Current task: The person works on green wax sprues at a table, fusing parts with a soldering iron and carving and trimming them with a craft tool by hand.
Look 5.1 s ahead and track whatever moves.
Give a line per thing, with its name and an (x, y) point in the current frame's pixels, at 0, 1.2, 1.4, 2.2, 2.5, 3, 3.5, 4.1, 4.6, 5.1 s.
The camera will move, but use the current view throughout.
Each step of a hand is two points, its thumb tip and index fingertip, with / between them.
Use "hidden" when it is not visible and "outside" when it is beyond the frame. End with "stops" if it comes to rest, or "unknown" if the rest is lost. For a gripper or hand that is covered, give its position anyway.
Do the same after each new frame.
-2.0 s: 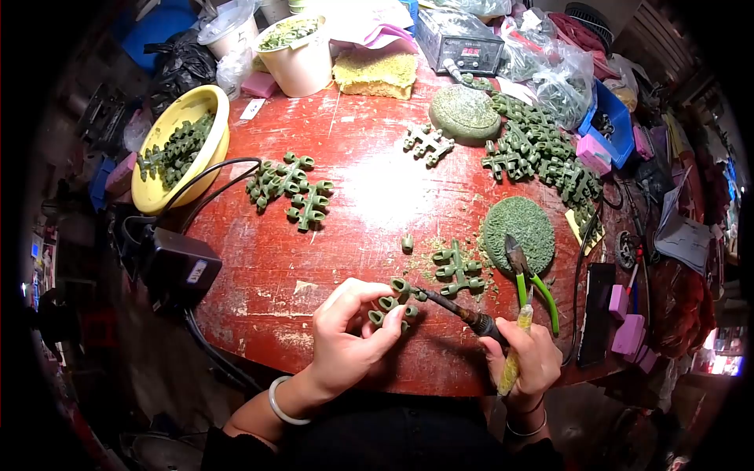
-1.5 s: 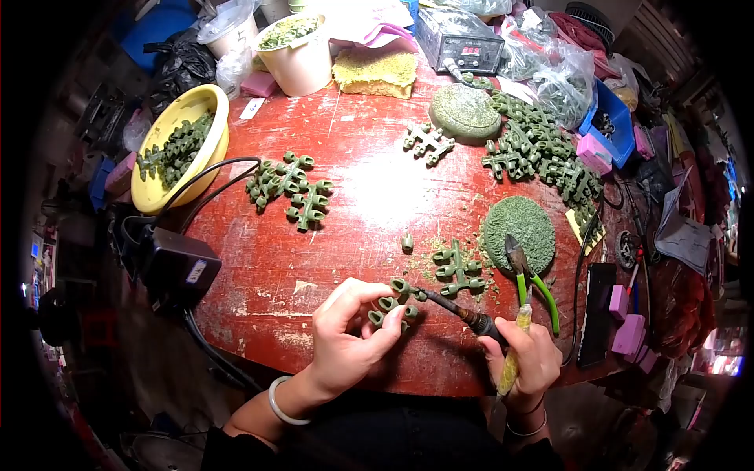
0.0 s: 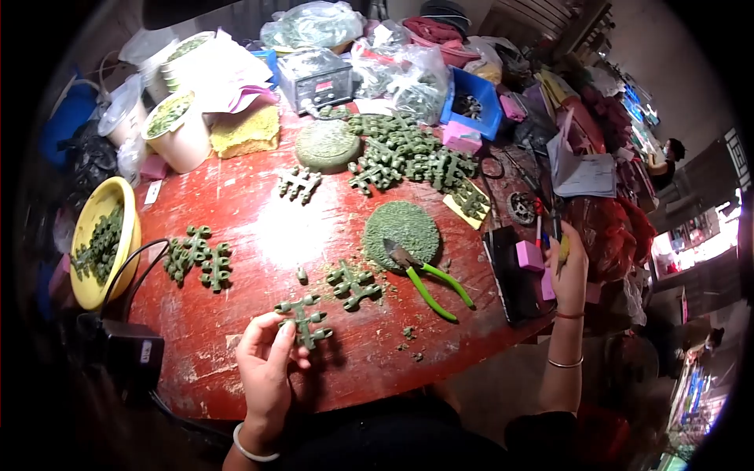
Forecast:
black soldering iron: (556, 221) (537, 233) stops
yellow-handled craft tool: (563, 251) (545, 262) (594, 249) (579, 261) (579, 258) (544, 284) (424, 320) (395, 295) (414, 299) (391, 295)
green wax sprue: (303, 321) (299, 317) (301, 318) (266, 316) (214, 293) (217, 268) stops
green wax sprue: (299, 184) (299, 184) (299, 184) (299, 184) (299, 184) (299, 184) (299, 184) (306, 186) (310, 270) (329, 294)
pink block: (549, 284) (529, 253) (564, 252) (561, 275) (562, 272) (560, 275) stops
left hand: (287, 327)/(286, 316) (278, 323)/(281, 311) (280, 323)/(282, 313) (237, 323)/(248, 310) (192, 302)/(200, 293) (197, 266)/(201, 257) (197, 267)/(198, 257) (306, 210)/(290, 169) (290, 255)/(302, 251) (316, 295)/(325, 265)
right hand: (556, 242)/(559, 224) (530, 269)/(535, 251) (567, 249)/(583, 236) (568, 249)/(575, 245) (572, 247)/(576, 242) (529, 262)/(538, 246) (390, 313)/(389, 284) (369, 283)/(369, 272) (366, 293)/(364, 271) (351, 299)/(347, 267)

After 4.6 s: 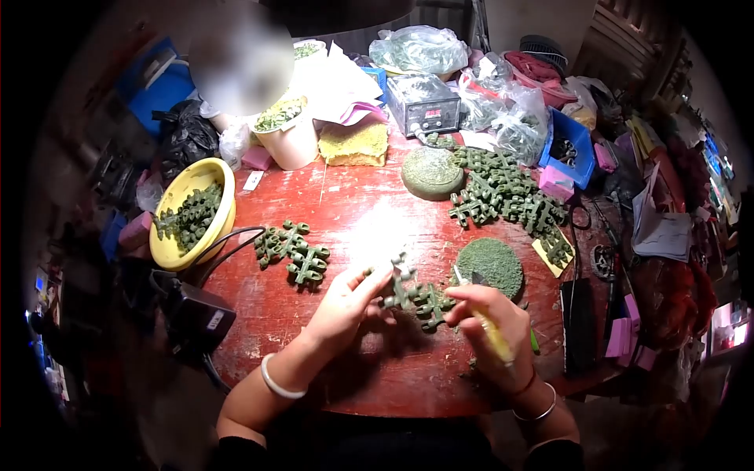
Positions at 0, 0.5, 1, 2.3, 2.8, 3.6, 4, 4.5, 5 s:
yellow-handled craft tool: (491, 333) (472, 325) (467, 341) (466, 347) (470, 350) (472, 344) (472, 336) (450, 347) (458, 346)
green wax sprue: (398, 286) (411, 312) (406, 305) (400, 306) (400, 307) (399, 305) (405, 310) stops
left hand: (386, 270)/(397, 268) (403, 311)/(417, 285) (400, 311)/(407, 280) (395, 314)/(401, 295) (395, 316)/(399, 298) (389, 293)/(391, 276) (413, 323)/(415, 287) (412, 327)/(421, 288) unknown
right hand: (451, 319)/(453, 299) (435, 321)/(439, 292) (435, 322)/(439, 299) (435, 327)/(435, 308) (436, 329)/(437, 308) (437, 327)/(434, 305) (439, 325)/(446, 295) (419, 347)/(411, 320) (431, 342)/(424, 310)

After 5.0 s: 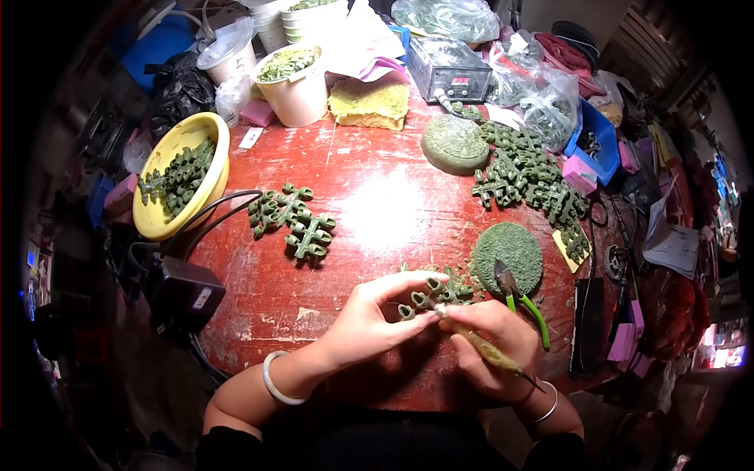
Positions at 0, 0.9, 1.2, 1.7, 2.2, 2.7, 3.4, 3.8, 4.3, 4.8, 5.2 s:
yellow-handled craft tool: (485, 347) (472, 357) (474, 366) (474, 346) (473, 350) (474, 312) (462, 323) (536, 330) (517, 351) (517, 352) (512, 356)
green-handled cutting pliers: (514, 294) (514, 294) (514, 294) (514, 294) (514, 294) (514, 294) (514, 294) (514, 296) (482, 336) (485, 338) (480, 342)
green wax sprue: (422, 300) (423, 300) (421, 295) (424, 284) (419, 276) (322, 220) (330, 215) stops
green wax sprue: (456, 291) (456, 291) (456, 291) (456, 291) (456, 291) (456, 291) (432, 308) (416, 300) (420, 319) (417, 324) (417, 331)
right hand: (453, 339)/(453, 306) (446, 346)/(445, 315) (442, 358)/(438, 329) (447, 327)/(451, 305) (442, 338)/(442, 315) (454, 317)/(462, 290) (442, 333)/(443, 299) (507, 321)/(533, 314) (481, 359)/(498, 347) (481, 370)/(501, 357) (483, 370)/(498, 359)

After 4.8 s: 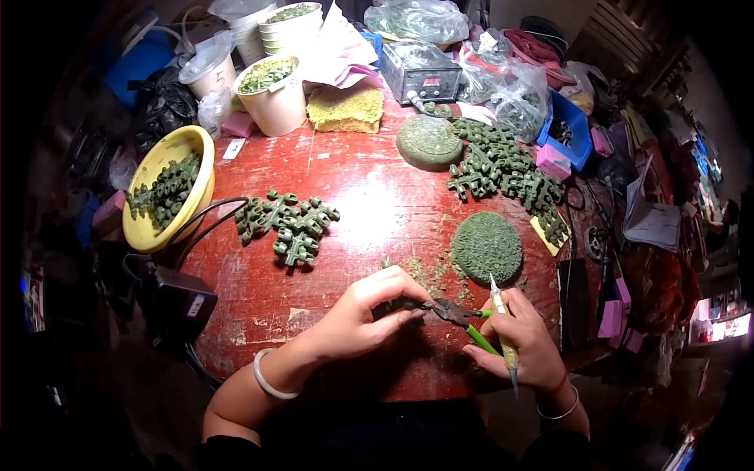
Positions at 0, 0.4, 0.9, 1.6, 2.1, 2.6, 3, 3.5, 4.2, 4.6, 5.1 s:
yellow-handled craft tool: (504, 332) (500, 337) (532, 294) (492, 308) (487, 316) (496, 299) (506, 311) (488, 314) (451, 291) (506, 216) (488, 193)
green-handled cutting pliers: (471, 321) (467, 326) (510, 265) stops
green wax sprue: (403, 307) (403, 313) (393, 289) (406, 283) (414, 281) (417, 279) (368, 242) (383, 262) (376, 277) (402, 311) (362, 306)
small green wax piece: (386, 263) (386, 263) hidden hidden hidden hidden hidden hidden (404, 278) stops
left hand: (412, 316)/(424, 301) (418, 323)/(429, 310) (412, 303)/(408, 276) (409, 297)/(420, 274) (402, 301)/(419, 267) (402, 298)/(417, 270) (361, 259)/(351, 221) (383, 272)/(379, 252) (383, 277)/(380, 254) (407, 309)/(416, 286) (377, 299)/(371, 288)
right hand: (471, 353)/(489, 338) (473, 353)/(487, 341) (511, 284)/(524, 273) (451, 301)/(452, 273) (450, 301)/(455, 275) (449, 307)/(451, 293) (458, 299)/(462, 283) (460, 298)/(445, 275) (423, 282)/(422, 264) (488, 206)/(495, 188) (476, 192)/(482, 173)

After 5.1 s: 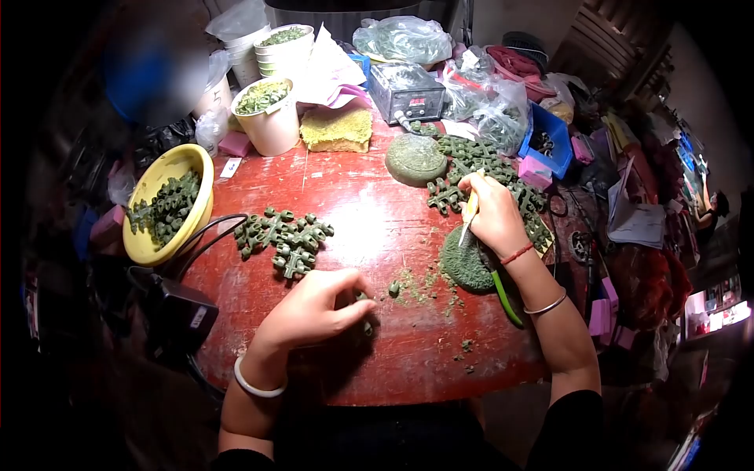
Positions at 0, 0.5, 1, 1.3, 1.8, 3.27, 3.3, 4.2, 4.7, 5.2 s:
yellow-handled craft tool: (472, 205) (466, 206) (477, 305) (453, 308) (332, 335) (468, 331) (466, 328) (472, 321) (467, 337) (475, 331)
green wax sprue: (359, 311) (339, 329) (339, 329) (339, 329) (327, 330) hidden hidden (449, 279) stops
green wax sprue: (448, 194) (443, 194) (384, 311) (398, 400) (303, 293) (392, 306) (392, 306) (396, 309) (391, 306) (393, 304)
left hand: (372, 306)/(366, 297) (371, 280)/(361, 281) (396, 327)/(396, 323) (398, 415)/(395, 406) (293, 283)/(313, 292) (409, 317)/(419, 292) (410, 319)/(420, 292) (410, 324)/(426, 302) (407, 318)/(418, 294) (405, 315)/(420, 290)
right hand: (461, 205)/(466, 187) (449, 200)/(457, 187) (439, 294)/(444, 274) (430, 295)/(433, 280) (350, 358)/(329, 344) (425, 329)/(421, 308) (424, 331)/(419, 310) (426, 320)/(424, 297) (427, 318)/(421, 302) (430, 322)/(427, 300)

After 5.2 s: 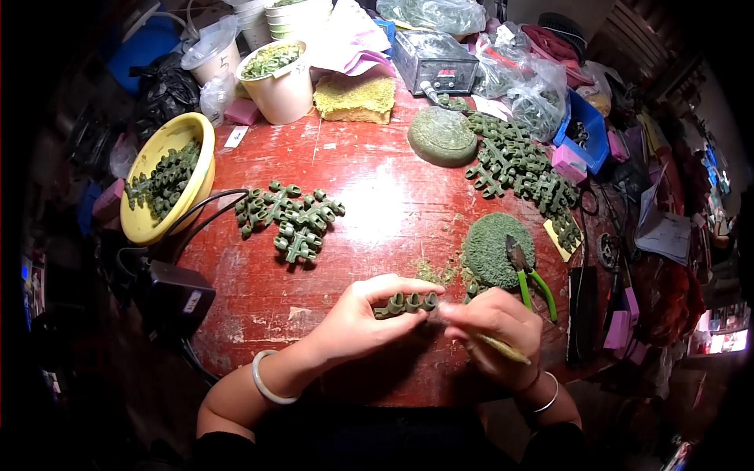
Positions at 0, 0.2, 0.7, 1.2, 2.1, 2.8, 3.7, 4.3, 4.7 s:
yellow-handled craft tool: (497, 345) (488, 348) (499, 299) (503, 301) (507, 310) (499, 333) (507, 329) (487, 346) (473, 335)
green wax sprue: (406, 305) (409, 310) (424, 339) (422, 328) (425, 333) (425, 325) (428, 310) (418, 304) (410, 300)
left hand: (420, 317)/(438, 289) (422, 324)/(445, 294) (431, 359)/(433, 341) (429, 344)/(435, 323) (433, 351)/(438, 331) (424, 321)/(440, 293) (426, 320)/(438, 296) (422, 315)/(432, 289) (416, 309)/(424, 282)
right hand: (448, 328)/(447, 306) (438, 347)/(435, 324) (481, 299)/(465, 302) (464, 313)/(459, 315) (463, 322)/(461, 317) (452, 323)/(457, 301) (461, 322)/(469, 300) (446, 338)/(446, 315) (435, 350)/(447, 304)

